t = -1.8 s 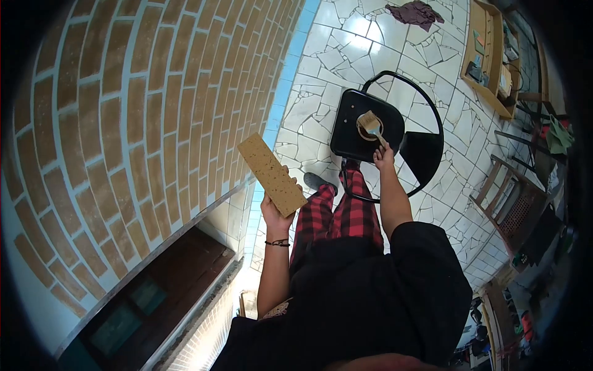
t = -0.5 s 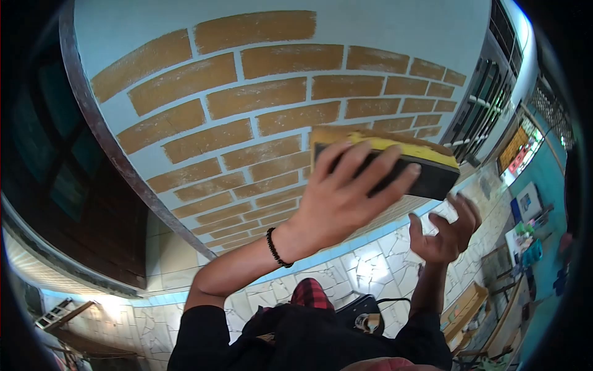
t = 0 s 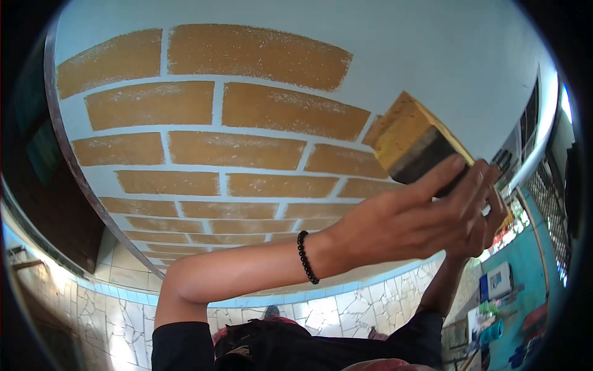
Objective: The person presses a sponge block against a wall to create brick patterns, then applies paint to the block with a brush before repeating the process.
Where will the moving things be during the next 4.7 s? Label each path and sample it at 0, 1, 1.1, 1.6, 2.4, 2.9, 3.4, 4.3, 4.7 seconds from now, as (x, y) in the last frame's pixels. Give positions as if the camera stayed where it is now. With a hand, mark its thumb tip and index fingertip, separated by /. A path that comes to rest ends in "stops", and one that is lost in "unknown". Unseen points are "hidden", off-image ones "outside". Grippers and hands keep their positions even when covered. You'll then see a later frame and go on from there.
yellow sponge block with black backing: (428, 153) (410, 111) (409, 110) (405, 107) (401, 104) stops
left hand: (448, 213)/(470, 186) (388, 187)/(406, 163) (388, 186)/(406, 163) (385, 192)/(402, 165) (385, 191)/(401, 163) (385, 191)/(401, 163) (385, 190)/(400, 162) (374, 187)/(387, 160) (349, 145)/(384, 129)
right hand: (458, 192)/(475, 192) (441, 150)/(452, 137) (438, 148)/(449, 136) (434, 146)/(444, 133) (432, 144)/(440, 131) (431, 144)/(439, 131) (431, 143)/(439, 130) (430, 141)/(436, 127) (432, 139)/(438, 121)

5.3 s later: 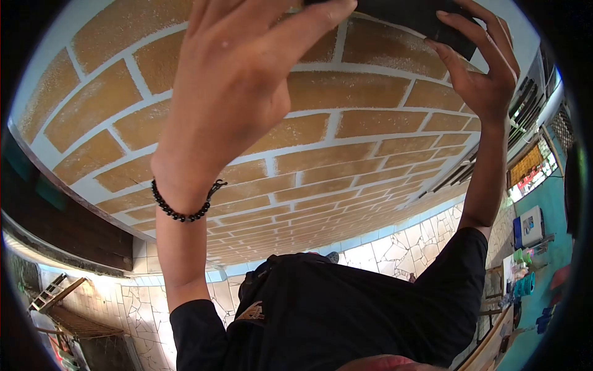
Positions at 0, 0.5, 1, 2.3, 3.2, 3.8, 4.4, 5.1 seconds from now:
yellow sponge block with black backing: (403, 13) outside outside outside (396, 0) outside outside outside
left hand: (280, 22)/(346, 1) (290, 41)/(353, 16) (320, 52)/(350, 16) (322, 3)/outside (364, 17)/(385, 8) (356, 10)/(375, 1) (342, 9)/(369, 2) (346, 6)/outside
right hand: (436, 44)/(445, 17) (440, 42)/(441, 14) (435, 43)/(441, 16) (445, 51)/(454, 33) (443, 44)/(447, 30) (432, 38)/(437, 24) (431, 37)/(431, 24) (431, 35)/(433, 20)

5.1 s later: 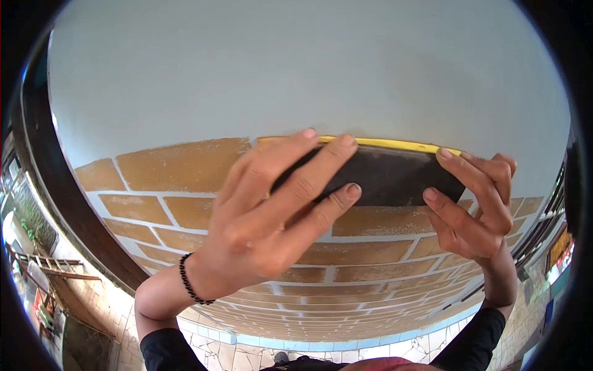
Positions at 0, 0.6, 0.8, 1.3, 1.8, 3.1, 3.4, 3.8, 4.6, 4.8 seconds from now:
yellow sponge block with black backing: (363, 172) (370, 168) (370, 168) (366, 170) (359, 172) (380, 175) (380, 175) (372, 174) (371, 174) (376, 177)
left hand: (319, 203)/(342, 189) (329, 216)/(340, 194) (326, 219)/(343, 196) (323, 206)/(341, 190) (314, 198)/(345, 193) (312, 194)/(343, 191) (312, 195)/(346, 190) (315, 199)/(345, 192) stops
right hand: (434, 201)/(431, 193) (429, 207)/(428, 199) (428, 207)/(428, 199) (428, 206)/(430, 192) (426, 207)/(428, 193) (444, 203)/(441, 186) (442, 204)/(442, 187) stops

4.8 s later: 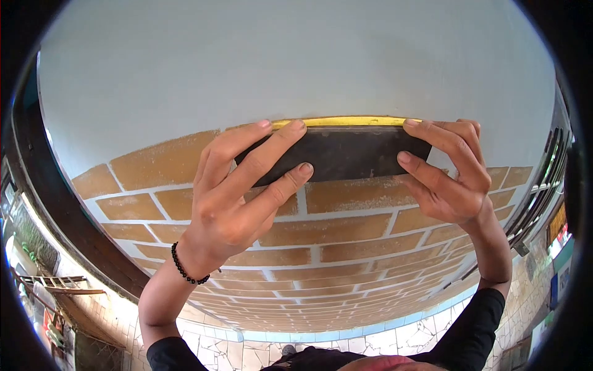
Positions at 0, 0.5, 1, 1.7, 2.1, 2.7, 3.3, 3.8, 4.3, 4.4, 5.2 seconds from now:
yellow sponge block with black backing: (335, 151) (342, 155) (330, 150) (335, 154) (324, 148) (324, 144) (311, 143) (310, 138) (305, 143) (304, 144) (405, 239)
left hand: (282, 177)/(301, 169) (281, 185)/(300, 180) (286, 179)/(305, 170) (264, 190)/(300, 175) (270, 186)/(296, 168) (283, 188)/(293, 171) (301, 210)/(303, 179) (310, 214)/(306, 164) (317, 201)/(316, 173) (318, 202)/(317, 179) (384, 327)/(407, 307)
right hand: (409, 168)/(406, 157) (417, 186)/(415, 180) (411, 172)/(404, 161) (410, 187)/(413, 166) (397, 167)/(398, 154) (391, 177)/(387, 158) (392, 175)/(378, 156) (397, 183)/(381, 159) (388, 182)/(376, 161) (386, 181)/(373, 161) (442, 275)/(472, 268)

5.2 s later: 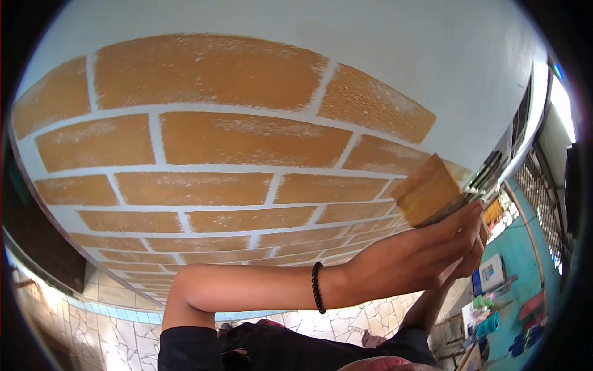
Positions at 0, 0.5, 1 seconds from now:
yellow sponge block with black backing: (434, 193) (432, 234) (419, 217)
left hand: (443, 249)/(461, 228) (404, 258)/(422, 247) (395, 237)/(407, 224)
right hand: (447, 222)/(469, 214) (421, 250)/(459, 248) (409, 242)/(464, 237)

